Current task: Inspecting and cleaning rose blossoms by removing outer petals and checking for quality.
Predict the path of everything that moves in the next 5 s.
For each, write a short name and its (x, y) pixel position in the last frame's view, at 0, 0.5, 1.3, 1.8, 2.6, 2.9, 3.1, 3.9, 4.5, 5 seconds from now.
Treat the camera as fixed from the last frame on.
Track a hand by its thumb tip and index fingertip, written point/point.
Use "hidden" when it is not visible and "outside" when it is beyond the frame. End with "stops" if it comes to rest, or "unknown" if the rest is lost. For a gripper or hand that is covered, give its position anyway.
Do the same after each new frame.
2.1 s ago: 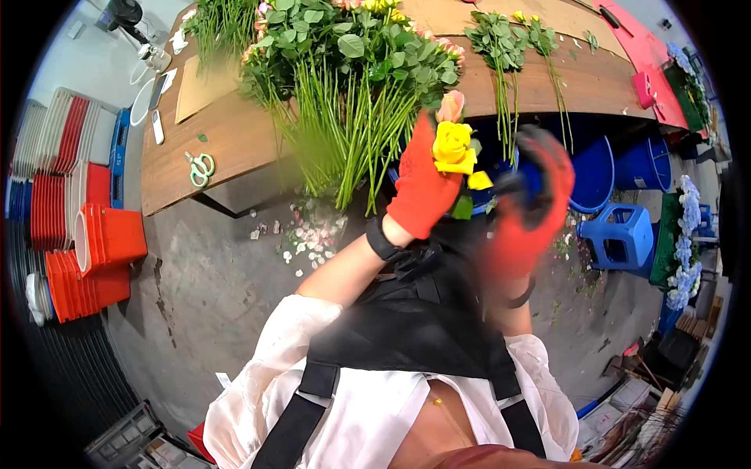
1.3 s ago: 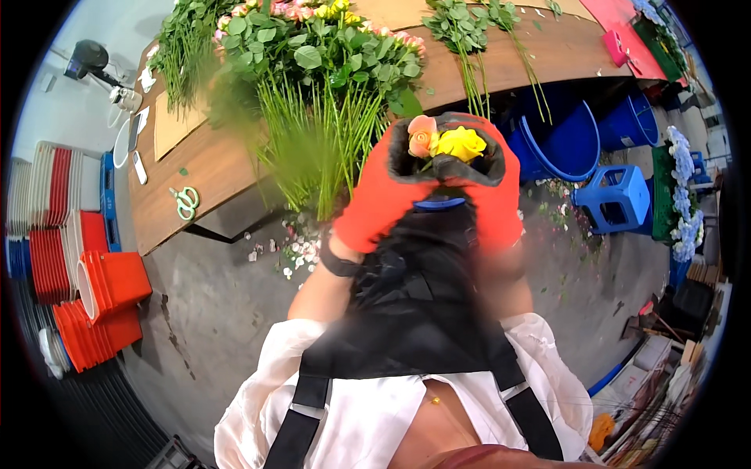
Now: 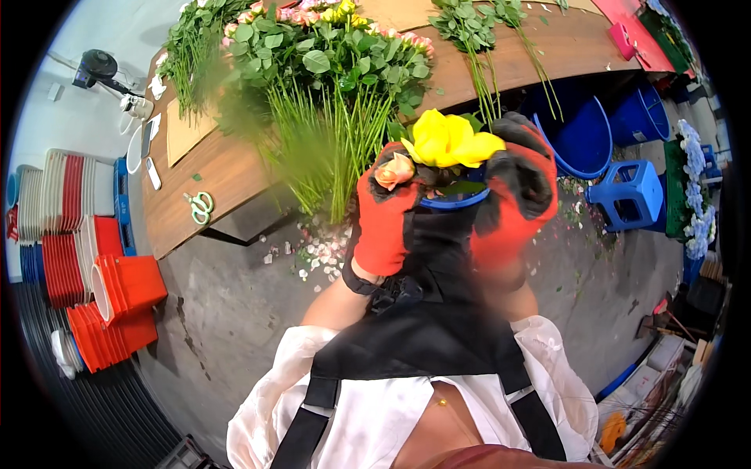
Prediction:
long-stemmed yellow rose: (446, 143) (420, 133) (347, 112) (429, 46) (499, 39) (528, 19) (526, 28) (553, 66) stops
long-stemmed peach rose: (394, 171) (379, 166) (330, 128) (409, 56) (477, 51) stops
bunch of three peach roses: (397, 89) (397, 89) (397, 89) (397, 89) (397, 89) (397, 89) (397, 89) (416, 84) (416, 61) (371, 142)
left hand: (416, 183)/(405, 152) (405, 175)/(394, 144) (317, 104)/(326, 89) (353, 78)/(363, 59) (341, 171)/(348, 160) (341, 168)/(348, 158) (355, 162)/(353, 143) (361, 174)/(352, 151) (383, 144)/(376, 120) (377, 162)/(367, 138)
right hand: (482, 166)/(501, 143) (434, 157)/(455, 119) (411, 197)/(424, 131) (487, 173)/(482, 154) (512, 78)/(507, 77) (528, 59)/(532, 62) (523, 41)/(537, 35) (409, 95)/(425, 91) (449, 99)/(433, 100) (434, 204)/(434, 182)

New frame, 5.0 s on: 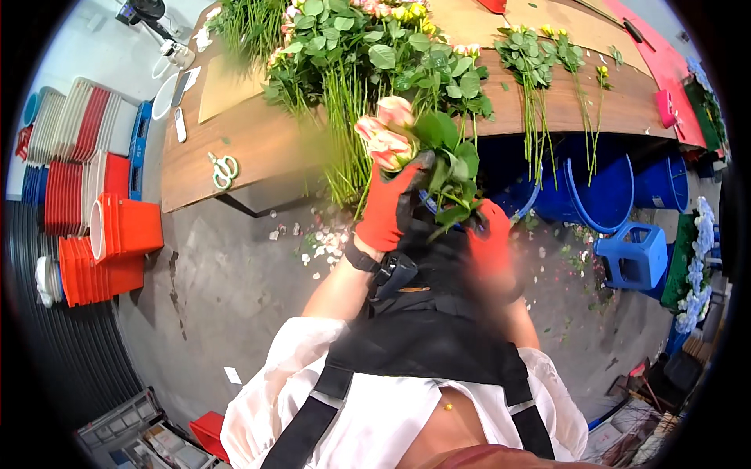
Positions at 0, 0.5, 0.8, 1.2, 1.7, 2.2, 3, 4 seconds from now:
bunch of three peach roses: (420, 152) (461, 201) (468, 203) (450, 199) (455, 206) (447, 206) (441, 176) (466, 198)
left hand: (430, 177)/(425, 151) (469, 243)/(450, 198) (473, 230)/(462, 197) (458, 233)/(455, 196) (453, 233)/(457, 198) (453, 232)/(455, 201) (460, 207)/(450, 180) (471, 229)/(475, 203)
right hand: (463, 226)/(470, 206) (496, 247)/(512, 172) (498, 238)/(501, 183) (500, 236)/(521, 183) (504, 228)/(510, 197) (533, 213)/(541, 182) (531, 215)/(540, 190) (515, 206)/(514, 184)

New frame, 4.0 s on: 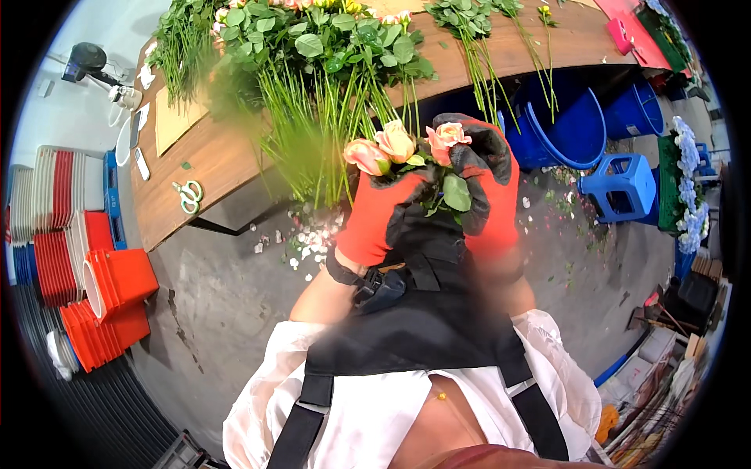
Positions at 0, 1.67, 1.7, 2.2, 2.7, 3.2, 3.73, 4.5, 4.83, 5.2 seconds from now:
bunch of three peach roses: (408, 155) (407, 166) (408, 166) (405, 164) (418, 175) (407, 164) (402, 134) (443, 132) (434, 139) (440, 146)
left hand: (424, 186)/(422, 159) (422, 189)/(409, 150) (422, 189)/(409, 150) (422, 184)/(401, 155) (435, 183)/(421, 163) (441, 178)/(410, 152) (428, 152)/(387, 120) (441, 166)/(438, 136) (439, 175)/(428, 136) (445, 177)/(439, 141)
right hand: (460, 149)/(455, 127) (449, 163)/(465, 130) (449, 163)/(465, 133) (507, 138)/(501, 119) (442, 174)/(475, 145) (441, 179)/(458, 162) (504, 151)/(525, 124) (458, 163)/(479, 112) (466, 160)/(464, 115) (477, 162)/(454, 122)

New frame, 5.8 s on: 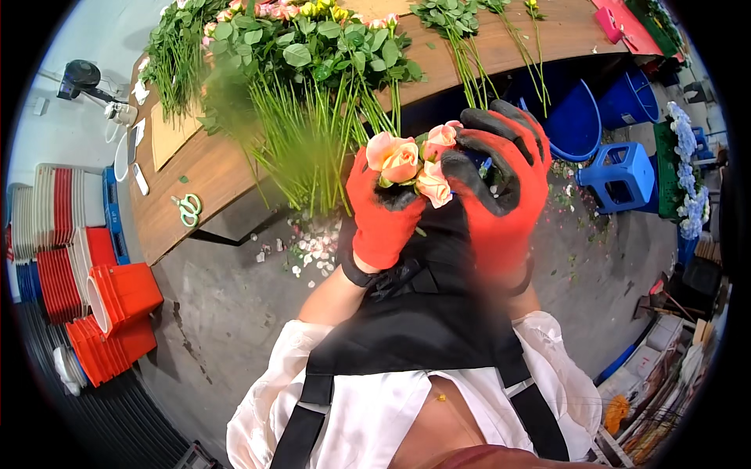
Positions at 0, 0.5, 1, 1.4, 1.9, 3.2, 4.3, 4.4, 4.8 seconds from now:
bunch of three peach roses: (417, 164) (412, 165) (414, 176) (402, 162) (394, 163) (400, 177) (366, 69) (394, 39) (441, 22)
left hand: (429, 182)/(402, 144) (431, 182)/(406, 156) (418, 183)/(398, 163) (421, 182)/(400, 152) (408, 184)/(388, 149) (412, 199)/(409, 164) (385, 47)/(382, 25) (388, 41)/(386, 29) (425, 60)/(421, 55)
right hand: (453, 159)/(472, 139) (448, 169)/(463, 156) (439, 169)/(452, 146) (437, 175)/(453, 163) (490, 157)/(501, 120) (438, 180)/(445, 138) (457, 161)/(462, 128) (468, 137)/(471, 109) (482, 64)/(496, 48)

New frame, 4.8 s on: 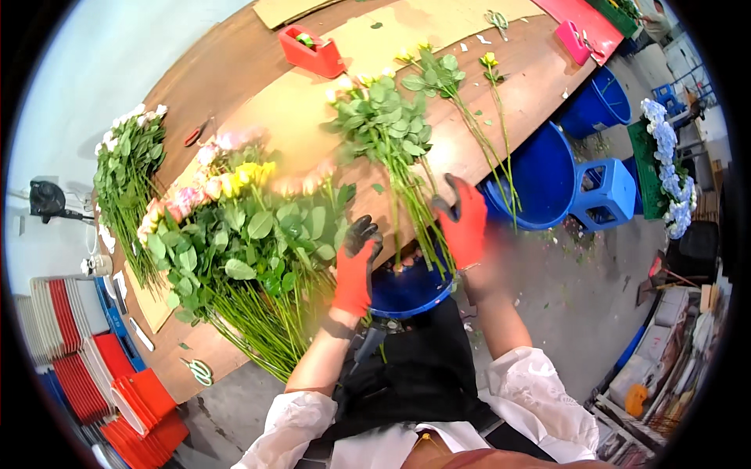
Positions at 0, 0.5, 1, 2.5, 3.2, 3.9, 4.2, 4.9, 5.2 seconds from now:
long-stemmed yellow rose: (502, 117) (495, 121) (473, 84) (464, 120) stops
bunch of three peach roses: (315, 234) (315, 234) (315, 234) (371, 213) (355, 363) (351, 355) (331, 357) (340, 363) (328, 349)
left hand: (375, 238)/(369, 220) (405, 222)/(381, 199) (430, 205)/(413, 202) (324, 322)/(303, 289) (363, 402)/(351, 368) (363, 391)/(351, 368) (350, 389)/(330, 358) (361, 393)/(343, 368) (343, 394)/(329, 363)
right hand: (441, 208)/(455, 181) (504, 173)/(508, 172) (492, 160)/(499, 154) (422, 310)/(429, 287) (388, 429)/(381, 380) (380, 412)/(374, 353) (374, 412)/(372, 381) (408, 410)/(399, 380) (428, 399)/(442, 362)

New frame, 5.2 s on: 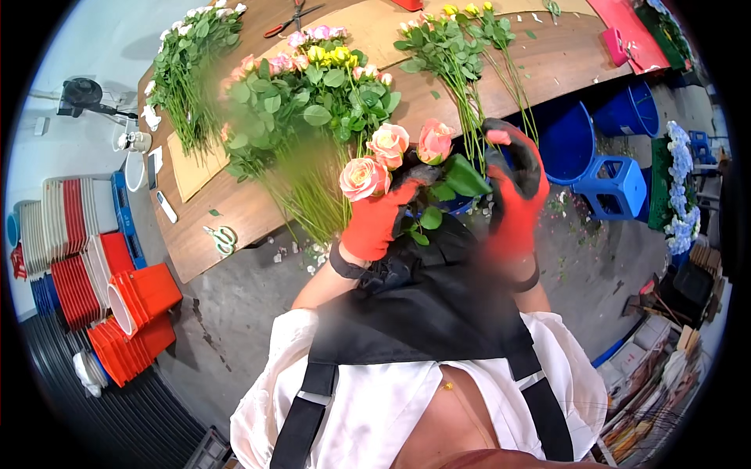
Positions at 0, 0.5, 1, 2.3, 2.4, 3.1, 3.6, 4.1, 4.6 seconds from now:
bunch of three peach roses: (399, 162) (410, 170) (398, 163) (395, 161) (397, 155) (436, 194) (434, 176) (428, 170) (421, 181)
left hand: (415, 181)/(410, 152) (425, 190)/(420, 156) (418, 193)/(416, 161) (410, 179)/(405, 155) (408, 176)/(403, 153) (440, 225)/(448, 171) (429, 209)/(441, 193) (428, 195)/(420, 146) (432, 200)/(415, 150)
right hand: (487, 164)/(499, 129) (454, 182)/(461, 156) (492, 172)/(491, 149) (468, 222)/(490, 204) (485, 206)/(504, 175) (445, 206)/(445, 151) (466, 207)/(452, 173) (474, 182)/(461, 130) (461, 180)/(478, 157)

